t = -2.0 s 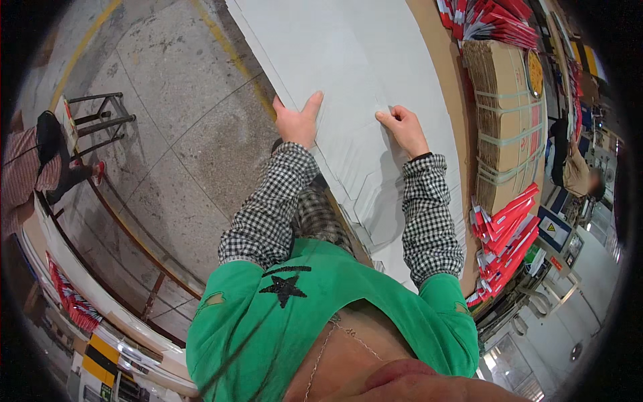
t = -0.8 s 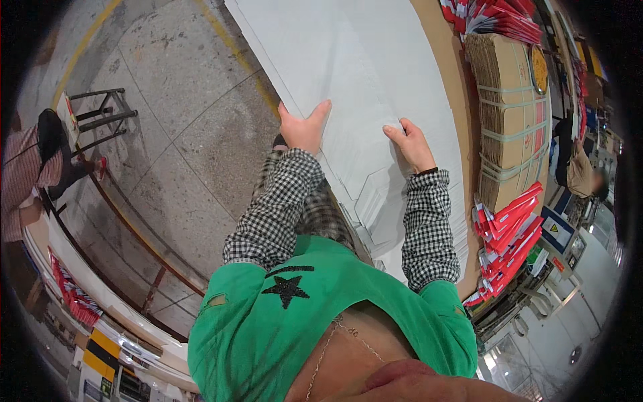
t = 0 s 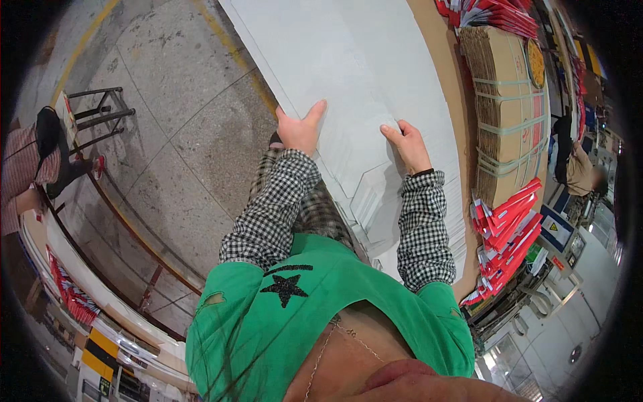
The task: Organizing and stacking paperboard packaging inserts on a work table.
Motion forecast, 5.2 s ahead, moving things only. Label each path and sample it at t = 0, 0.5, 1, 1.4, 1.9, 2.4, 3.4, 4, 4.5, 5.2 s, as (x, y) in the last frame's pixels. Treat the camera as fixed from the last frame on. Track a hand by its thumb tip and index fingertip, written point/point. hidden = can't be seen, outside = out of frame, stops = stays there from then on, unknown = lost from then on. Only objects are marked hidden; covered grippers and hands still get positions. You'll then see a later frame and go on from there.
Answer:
stack of white die-cut paperboard inserts: (370, 184) (362, 175) (374, 183) (385, 183) (380, 186) (380, 185) (375, 184) (378, 186) stops
left hand: (322, 103)/(295, 97) (315, 91)/(286, 86) (328, 103)/(298, 96) (336, 110)/(310, 102) (336, 111)/(308, 104) (330, 110)/(302, 101) (334, 113)/(284, 100) (335, 113)/(280, 101) (337, 118)/(283, 106) (335, 117)/(280, 108)
right hand: (384, 125)/(390, 133) (380, 111)/(389, 123) (391, 127)/(401, 128) (413, 129)/(422, 123) (393, 129)/(397, 130) (402, 141)/(405, 145) (395, 135)/(399, 141) (394, 136)/(406, 144) (394, 135)/(403, 147) (394, 139)/(402, 149)

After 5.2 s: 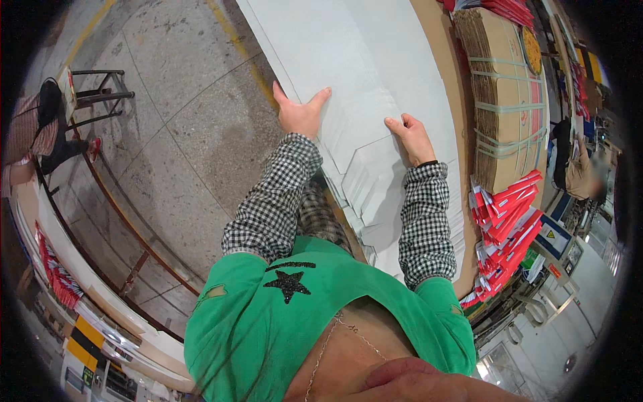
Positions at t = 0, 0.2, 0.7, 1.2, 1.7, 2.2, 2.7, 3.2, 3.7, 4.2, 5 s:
stack of white die-cut paperboard inserts: (372, 169) (372, 171) (369, 176) (370, 172) (374, 174) (369, 180) (373, 179) (371, 176) (366, 175) (372, 184) (372, 184)
left hand: (327, 93)/(274, 85) (328, 97)/(276, 91) (330, 108)/(303, 100) (332, 106)/(305, 99) (330, 106)/(294, 98) (328, 107)/(290, 97) (333, 109)/(286, 98) (333, 110)/(281, 95) (329, 107)/(285, 92) (217, 232)/(233, 227) (291, 154)/(267, 144)
right hand: (387, 118)/(396, 128) (391, 120)/(402, 132) (386, 127)/(396, 135) (390, 122)/(399, 134) (396, 137)/(404, 144) (387, 128)/(400, 138) (390, 133)/(401, 143) (395, 134)/(396, 134) (389, 136)/(388, 133) (390, 138)/(401, 148) (390, 137)/(400, 147)

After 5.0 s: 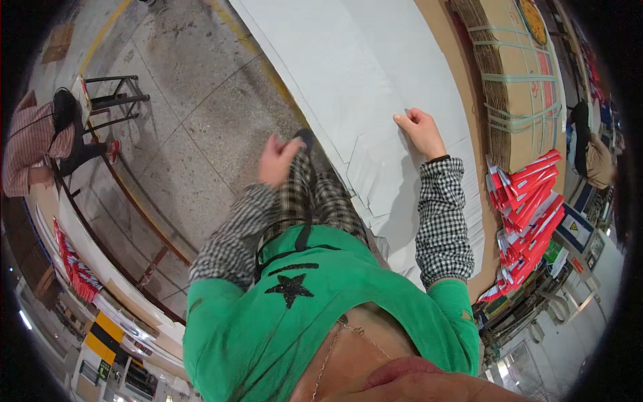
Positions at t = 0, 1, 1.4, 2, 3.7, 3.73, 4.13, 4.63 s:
stack of white die-cut paperboard inserts: (382, 167) (382, 168) (380, 167) (379, 169) (382, 188) (385, 186) (401, 214) (398, 203)
left hand: (297, 141)/(275, 134) (331, 108)/(321, 108) (331, 108)/(319, 108) (329, 107)/(316, 105) (347, 160)/(346, 148) (350, 158)/(348, 145) (341, 137)/(335, 121) (353, 154)/(343, 144)
right hand: (396, 117)/(408, 127) (401, 115)/(412, 125) (396, 118)/(411, 128) (393, 119)/(409, 128) (401, 136)/(404, 131) (401, 135)/(406, 131) (476, 217)/(484, 222) (471, 225)/(483, 223)

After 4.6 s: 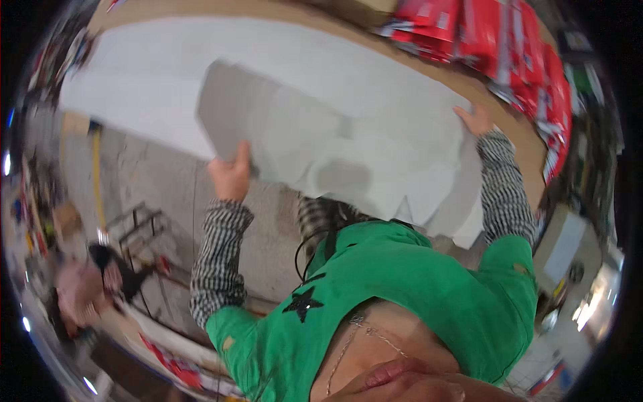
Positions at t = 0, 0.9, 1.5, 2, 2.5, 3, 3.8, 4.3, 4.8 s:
stack of white die-cut paperboard inserts: (337, 146) (347, 150) (336, 149) (344, 143) (329, 144) (346, 151) (350, 153) (364, 162) (360, 145)
left hand: (241, 145)/(237, 143) (257, 151)/(248, 142) (249, 148)/(249, 145) (259, 151)/(251, 144) (285, 159)/(273, 151) (269, 149)/(269, 147) (268, 149)/(263, 147) (266, 154)/(263, 150) (275, 154)/(273, 156)
right hand: (454, 107)/(470, 96) (463, 110)/(477, 98) (408, 103)/(408, 87) (403, 101)/(402, 85) (405, 102)/(407, 85) (404, 98)/(404, 84) (408, 96)/(409, 83) (456, 95)/(465, 94) (457, 101)/(470, 101)

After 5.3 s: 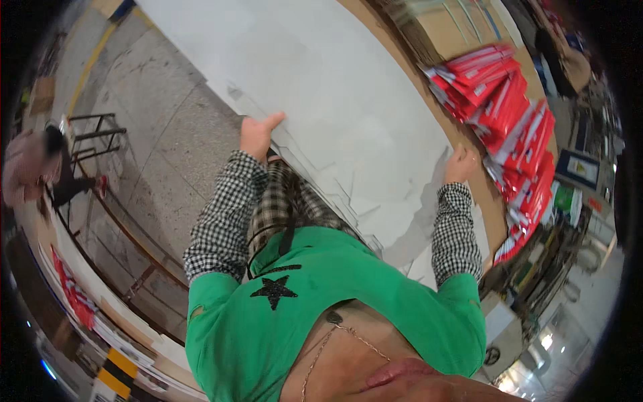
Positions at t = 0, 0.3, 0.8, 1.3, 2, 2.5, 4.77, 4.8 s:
stack of white die-cut paperboard inserts: (352, 151) (317, 128) (315, 122) (323, 126) (321, 123) (315, 118) stops
left hand: (279, 115)/(273, 118) (291, 119)/(288, 108) (304, 132)/(301, 123) (257, 90)/(262, 96) (259, 96)/(258, 97) (238, 92)/(239, 100) (258, 76)/(250, 80) (257, 76)/(250, 79)
right hand: (451, 141)/(457, 144) (354, 58)/(345, 58) (328, 39)/(318, 50) (426, 104)/(423, 108) (406, 112)/(419, 107) (302, 58)/(307, 61) (317, 69)/(329, 76) (316, 69)/(329, 76)

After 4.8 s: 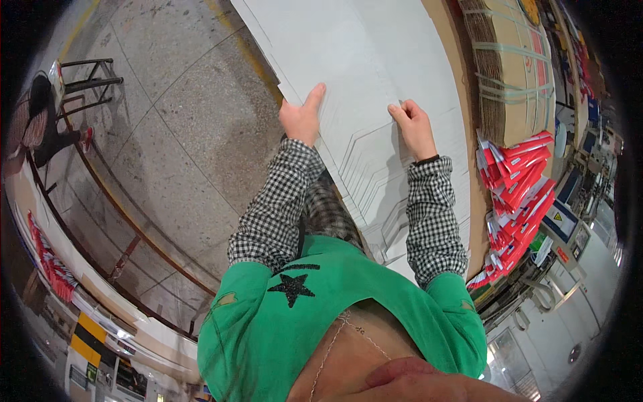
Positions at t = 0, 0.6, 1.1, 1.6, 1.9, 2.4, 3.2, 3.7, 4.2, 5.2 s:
stack of white die-cut paperboard inserts: (372, 162) (372, 172) (366, 165) (378, 171) (379, 173) (378, 174) (380, 182) (378, 177) (381, 186) (380, 189)
left hand: (321, 88)/(306, 82) (319, 105)/(305, 107) (313, 99)/(307, 98) (327, 108)/(317, 105) (328, 109)/(317, 105) (334, 109)/(318, 102) (337, 111)/(311, 101) (332, 108)/(307, 100) (338, 129)/(309, 121) (339, 130)/(323, 124)
right hand: (392, 105)/(402, 118) (395, 111)/(397, 117) (391, 105)/(400, 114) (395, 118)/(408, 129) (396, 120)/(410, 132) (398, 124)/(408, 135) (397, 130)/(408, 140) (396, 127)/(409, 137) (402, 135)/(408, 140) (400, 140)/(410, 148)

